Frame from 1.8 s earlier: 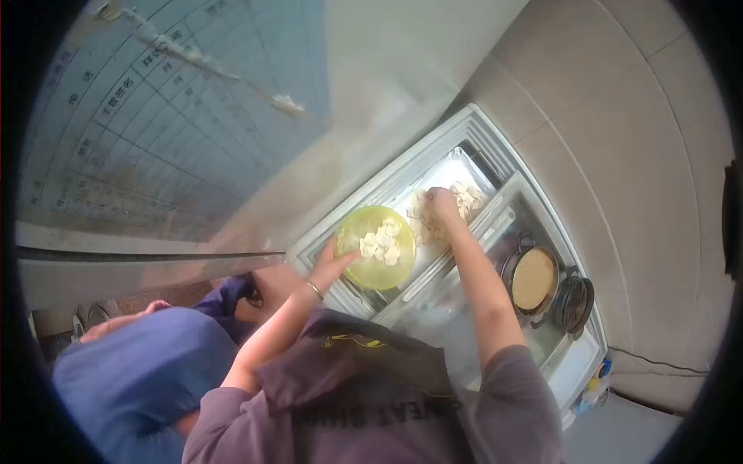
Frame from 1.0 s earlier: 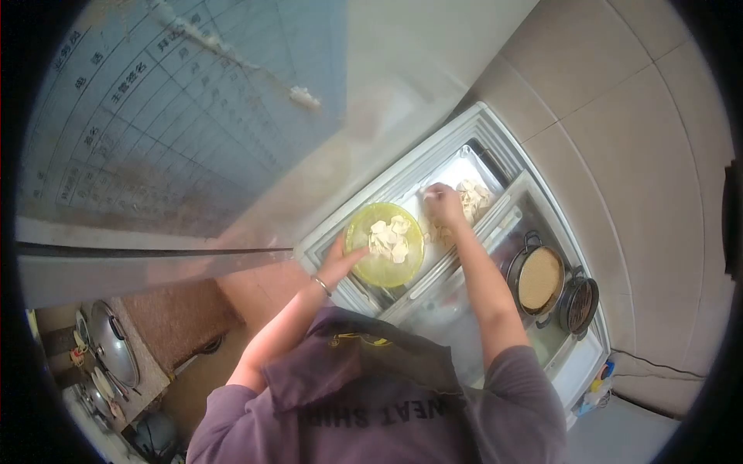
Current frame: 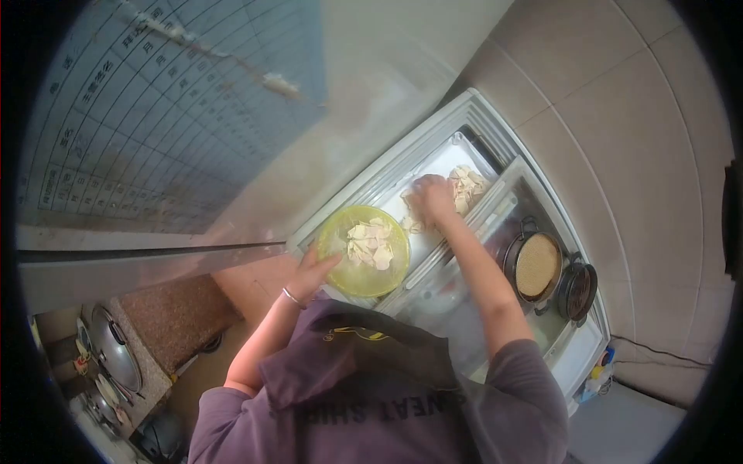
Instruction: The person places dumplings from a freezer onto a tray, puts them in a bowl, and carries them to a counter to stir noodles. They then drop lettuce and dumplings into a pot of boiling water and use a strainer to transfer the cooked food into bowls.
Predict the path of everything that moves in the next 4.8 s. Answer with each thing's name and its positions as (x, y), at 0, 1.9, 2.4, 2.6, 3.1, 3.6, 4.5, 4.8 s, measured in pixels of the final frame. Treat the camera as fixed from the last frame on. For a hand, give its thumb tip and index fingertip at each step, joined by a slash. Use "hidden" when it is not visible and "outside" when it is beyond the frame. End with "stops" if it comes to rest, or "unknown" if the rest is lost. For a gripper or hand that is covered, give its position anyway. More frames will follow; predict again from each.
yellow-green plastic bowl: (361, 251) (368, 240) (352, 249) (346, 252) (331, 260) (284, 335) (176, 435) (123, 423)
handful of dumplings: (369, 242) (370, 237) (354, 249) (348, 254) (334, 266) (286, 341) (173, 438) (120, 426)
sliding glass freezer lid: (483, 287) (483, 287) (463, 225) (455, 204) (438, 162) (404, 217) (277, 401) (277, 401)
right hand: (417, 194)/(417, 185) (403, 236)/(396, 224) unknown

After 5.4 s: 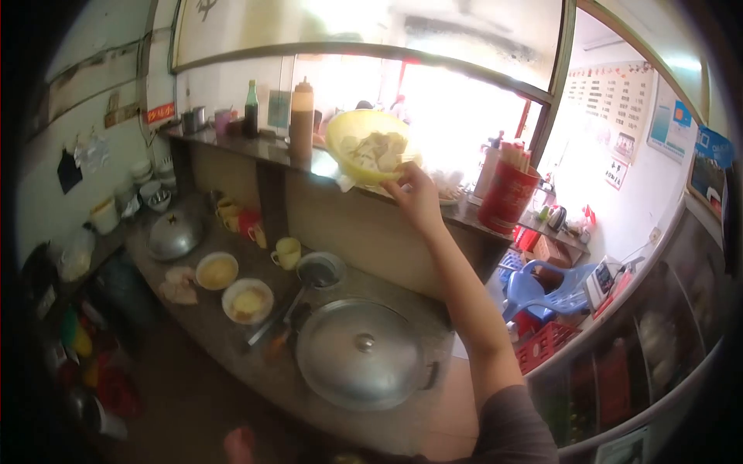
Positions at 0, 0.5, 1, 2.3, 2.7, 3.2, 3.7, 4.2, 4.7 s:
yellow-green plastic bowl: (371, 147) (360, 155) (365, 159) (373, 164) stops
left hand: (239, 430)/(242, 429) (188, 382)/(193, 380) (193, 380)/(198, 379) (247, 407)/(249, 407) (211, 389)/(212, 390) (186, 389)/(188, 390) (188, 387)/(190, 388) (180, 385)/(183, 386) (182, 385)/(184, 386)
right hand: (386, 184)/(398, 174) (352, 156)/(367, 153) (363, 154)/(370, 151) (412, 449)/(432, 441) (395, 454)/(424, 452) (401, 454)/(429, 453) stops

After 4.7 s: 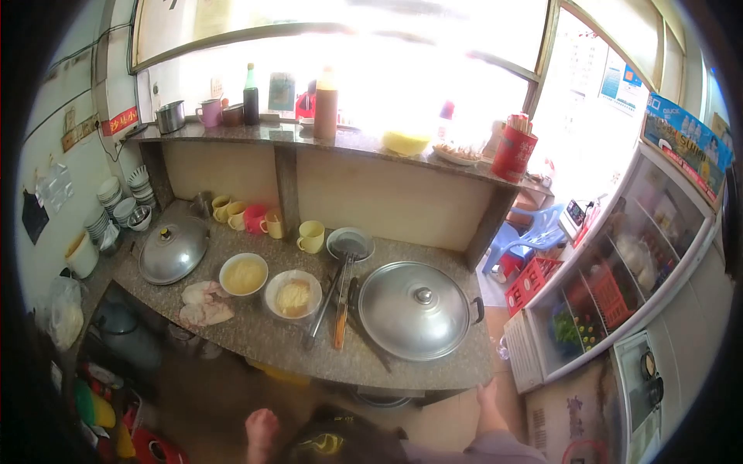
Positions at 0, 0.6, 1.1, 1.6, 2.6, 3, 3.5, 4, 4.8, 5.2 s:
left hand: (263, 412)/(265, 412) (272, 419)/(276, 420) (289, 451)/(292, 455) (287, 411)/(288, 415) (341, 335)/(335, 331) (338, 369)/(339, 371) (275, 398)/(273, 402) (227, 361)/(214, 364) unknown
right hand: (476, 386)/(496, 377) (476, 385)/(496, 377) (477, 384)/(496, 376) (476, 386)/(496, 379) (452, 411)/(454, 413) (418, 392)/(421, 388) (381, 382)/(386, 372) (377, 378)/(384, 368) (368, 379)/(372, 369) (369, 378)/(372, 369)

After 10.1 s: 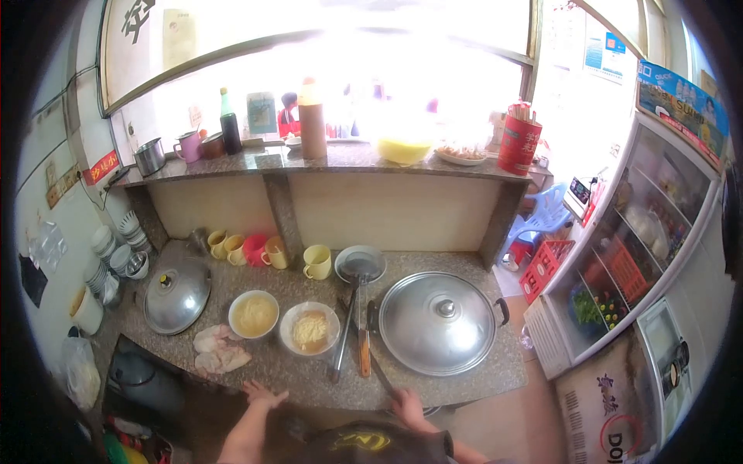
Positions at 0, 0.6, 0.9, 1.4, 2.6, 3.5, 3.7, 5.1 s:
right hand: (396, 402)/(396, 391) (396, 403)/(396, 391) (395, 404)/(396, 391) (396, 403)/(396, 391) (395, 405)/(395, 393) (440, 423)/(442, 418) (446, 430)/(448, 424) (431, 413)/(433, 409)

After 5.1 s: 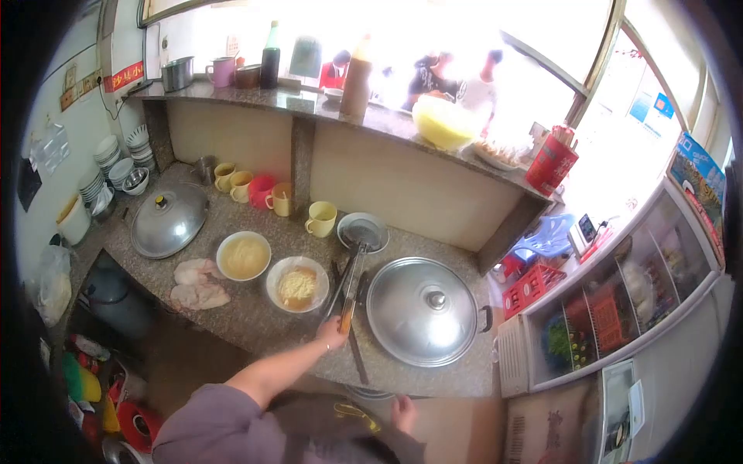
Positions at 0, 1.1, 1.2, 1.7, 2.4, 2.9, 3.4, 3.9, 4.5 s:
long dark chopsticks: (354, 343) (361, 352) (318, 344) (330, 336) (308, 316) (341, 332) (341, 324) (350, 314) (350, 333)
left hand: (348, 334)/(342, 320) (334, 378)/(344, 375) (342, 347)/(362, 357) (317, 358)/(342, 363) (225, 340)/(233, 340) (214, 338)/(220, 340) (226, 345)/(231, 347) stops
right hand: (395, 400)/(398, 396) (384, 403)/(377, 402) (372, 393)/(366, 385) (318, 325)/(323, 333) (294, 301)/(295, 302) (341, 317)/(332, 319) (355, 322)/(343, 318) (354, 301)/(345, 304) (349, 317)/(340, 319)

